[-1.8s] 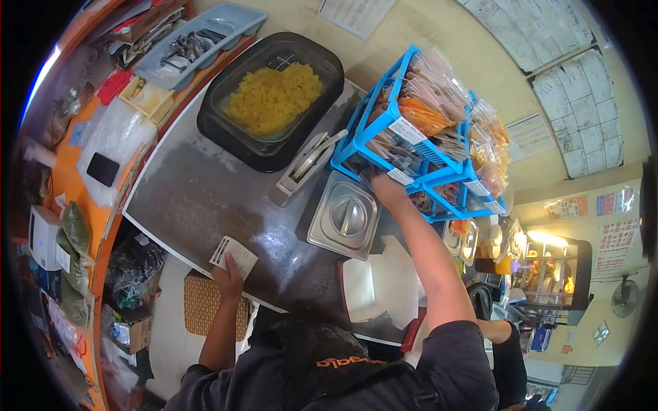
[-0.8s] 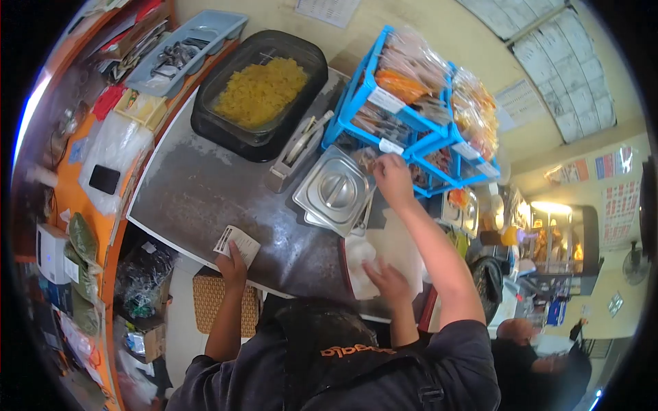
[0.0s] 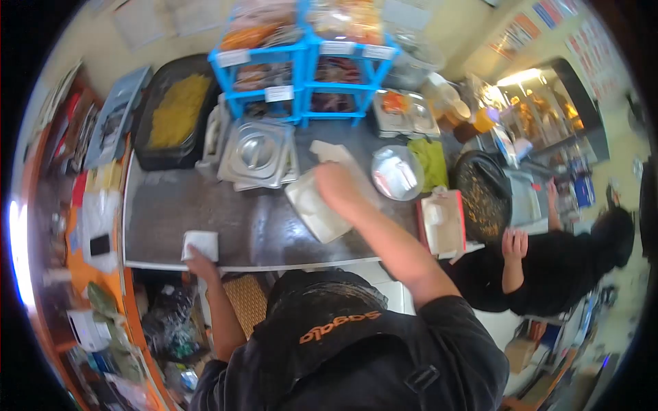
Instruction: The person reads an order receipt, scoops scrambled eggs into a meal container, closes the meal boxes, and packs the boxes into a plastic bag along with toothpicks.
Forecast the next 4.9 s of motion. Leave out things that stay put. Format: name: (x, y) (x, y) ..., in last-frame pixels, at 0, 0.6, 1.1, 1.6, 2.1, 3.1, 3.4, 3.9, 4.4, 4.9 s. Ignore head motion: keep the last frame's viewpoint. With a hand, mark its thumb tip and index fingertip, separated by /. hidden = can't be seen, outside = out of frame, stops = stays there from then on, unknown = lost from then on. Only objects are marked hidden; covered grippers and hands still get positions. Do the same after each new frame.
white paper order receipt: (200, 246) (267, 238) (341, 227) (280, 218) (199, 192) (214, 225) (210, 228) (194, 219) (177, 211) (206, 204)
small brown sauce sachet: (304, 153) (329, 186) stops
small dark green sachet: hidden hidden hidden hidden hidden hidden (405, 38) (438, 28) (433, 173) hidden
left hand: (188, 245)/(193, 250) (246, 237)/(249, 234) (321, 219)/(328, 205) (257, 208)/(275, 196) (175, 182)/(193, 172) (190, 225)/(201, 215) (186, 224)/(192, 218) (170, 220)/(174, 213) (157, 206)/(167, 196) (183, 197)/(191, 194)
right hand: (322, 179)/(322, 179) (452, 207)/(447, 203) (436, 207)/(441, 199) (417, 210)/(425, 201) (450, 143)/(462, 141) (402, 53)/(405, 45) (407, 39)/(406, 35) (434, 29)/(435, 31) (433, 177)/(436, 174) (310, 187)/(313, 186)

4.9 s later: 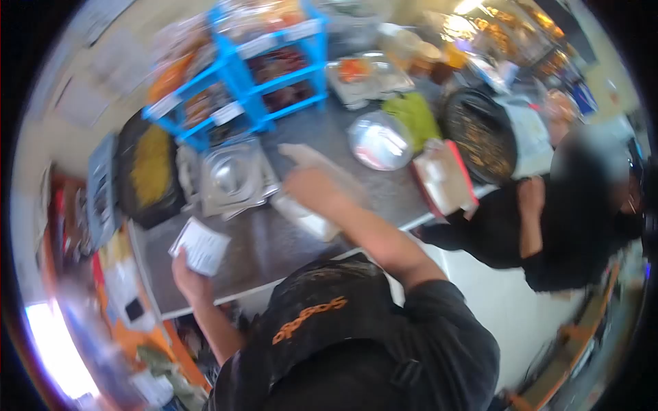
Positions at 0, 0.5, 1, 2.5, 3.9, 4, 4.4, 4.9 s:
white paper order receipt: (200, 247) (203, 259) (221, 234) (233, 231) (186, 305) (188, 304) (180, 303) (178, 295)
steel pan lid: (231, 176) (231, 176) (231, 176) (231, 176) (231, 176) (231, 176) (230, 174) (232, 260)
left hand: (178, 250)/(185, 243) (180, 259)/(189, 252) (198, 231)/(205, 222) (206, 230)/(220, 220) (174, 293)/(174, 281) (175, 289)/(183, 287) (170, 284)/(179, 287) (169, 269)/(174, 266)
right hand: (292, 192)/(294, 189) (376, 257)/(372, 249) (413, 255)/(415, 257) (419, 154)/(418, 151) (253, 269)/(259, 263) (209, 271)/(210, 261) (218, 178)/(228, 166) (227, 264)/(222, 255)

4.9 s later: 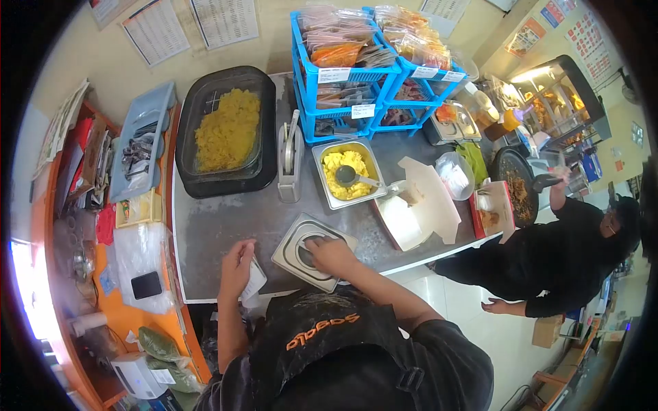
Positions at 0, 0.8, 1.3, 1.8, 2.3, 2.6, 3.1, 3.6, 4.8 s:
white paper order receipt: (253, 278) (331, 238) (338, 234) (336, 236) stops
metal serving scoop: (347, 176) (361, 168) (343, 189) (355, 194) (354, 169) (338, 187) (349, 188) (408, 214) (414, 236)
left hand: (251, 247)/(254, 245) (337, 203)/(336, 206) (340, 202)/(341, 203) (342, 207)/(341, 211) (342, 208)/(342, 208) (340, 209)/(338, 210) (339, 211)/(339, 210) (340, 210)/(342, 207) (342, 209)/(344, 207)
right hand: (316, 254)/(312, 243) (377, 178)/(377, 177) (354, 192)/(355, 188) (360, 184)/(362, 190) (365, 176)/(365, 176) (343, 202)/(347, 198) (361, 183)/(358, 189) (423, 222)/(417, 227) (416, 254)/(416, 251)

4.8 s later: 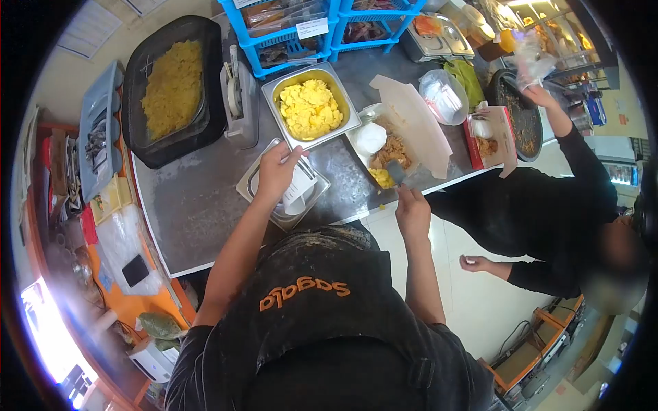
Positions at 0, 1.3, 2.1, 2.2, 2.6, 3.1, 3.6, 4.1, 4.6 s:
white paper order receipt: (298, 186) (299, 185) (301, 186) (301, 183) (299, 188) (278, 213) (252, 235) (254, 223) (272, 216)
metal serving scoop: (396, 172) (300, 127) (293, 128) (297, 128) (299, 128) (380, 110) (464, 176) (460, 180) (468, 183)
left hand: (300, 148)/(304, 145) (298, 148)/(302, 142) (299, 150)/(303, 143) (301, 149)/(303, 141) (302, 151)/(303, 140) (292, 173)/(282, 159) (259, 190)/(256, 179) (259, 176)/(255, 167) (284, 171)/(275, 163)
right hand: (400, 192)/(400, 188) (313, 124)/(317, 127) (301, 137)/(306, 129) (308, 136)/(312, 130) (319, 123)/(321, 129) (408, 123)/(395, 130) (465, 192)/(461, 198) (449, 199)/(452, 194) (460, 197)/(458, 198)

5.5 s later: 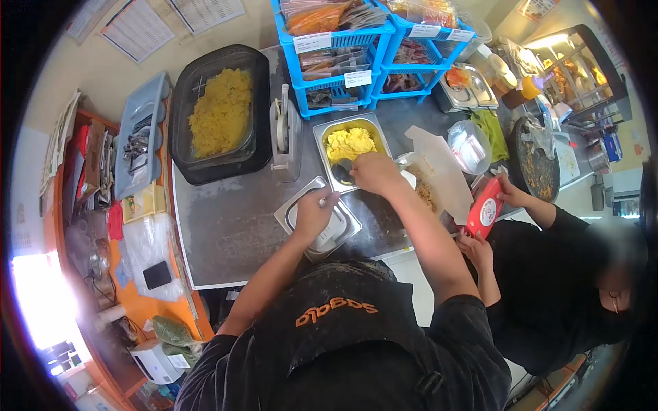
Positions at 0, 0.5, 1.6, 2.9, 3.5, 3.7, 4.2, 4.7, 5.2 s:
white paper order receipt: (329, 229) (323, 193) (326, 225) (312, 247) (339, 240) (272, 236) (237, 182) stops
large red meal box with white interior: (419, 187) (419, 187) (419, 187) (419, 187) (390, 207) (366, 218) (351, 213) (348, 222) (350, 235)
steel pan lid: (317, 219) (317, 219) (355, 151) (346, 131) stops
steel pan of scrambled eggs: (353, 150) (353, 152) (355, 158) (347, 137) stops
left hand: (338, 198)/(333, 191) (312, 154)/(311, 152) (333, 185)/(328, 182) (334, 214)/(327, 207) (355, 211)/(350, 211) (262, 206)/(258, 203) (268, 244)/(257, 224) (329, 271)/(342, 256) (324, 248)/(302, 224)
right hand: (353, 176)/(361, 173) (391, 176)/(398, 177) (353, 155)/(357, 138) (427, 239)/(425, 228) (428, 238)/(425, 228) (366, 271)/(364, 256) (370, 272)/(395, 247) (376, 266)/(365, 251) (385, 249)/(408, 234)

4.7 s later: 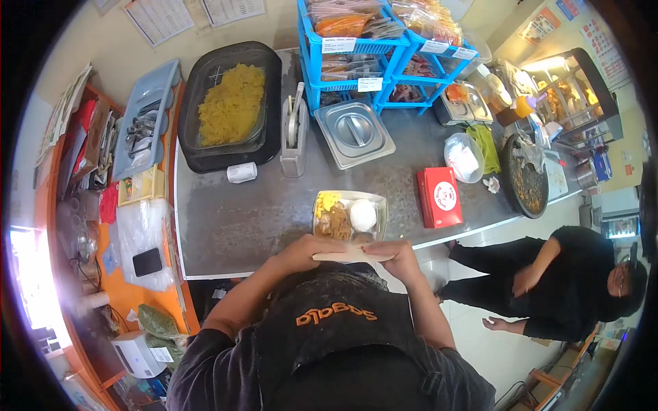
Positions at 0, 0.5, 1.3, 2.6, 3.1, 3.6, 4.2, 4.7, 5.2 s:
large red meal box with white interior: (350, 218) (352, 230) (348, 227) (316, 236) (317, 234) (321, 236) (318, 233) (305, 232) (256, 219)
left hand: (331, 262)/(345, 247) (328, 239)/(307, 214) (318, 234)/(318, 220) (290, 243)/(286, 256) (307, 259)/(300, 212) (310, 259)/(304, 210) (308, 260)/(294, 212) (301, 255)/(283, 207) (273, 244)/(249, 221)
right hand: (376, 261)/(367, 245) (384, 245)/(406, 232) (391, 231)/(388, 229) (355, 233)/(363, 243) (333, 256)/(331, 209) (340, 255)/(335, 212) (339, 252)/(337, 204) (326, 247)/(319, 203) (297, 209)/(301, 202)

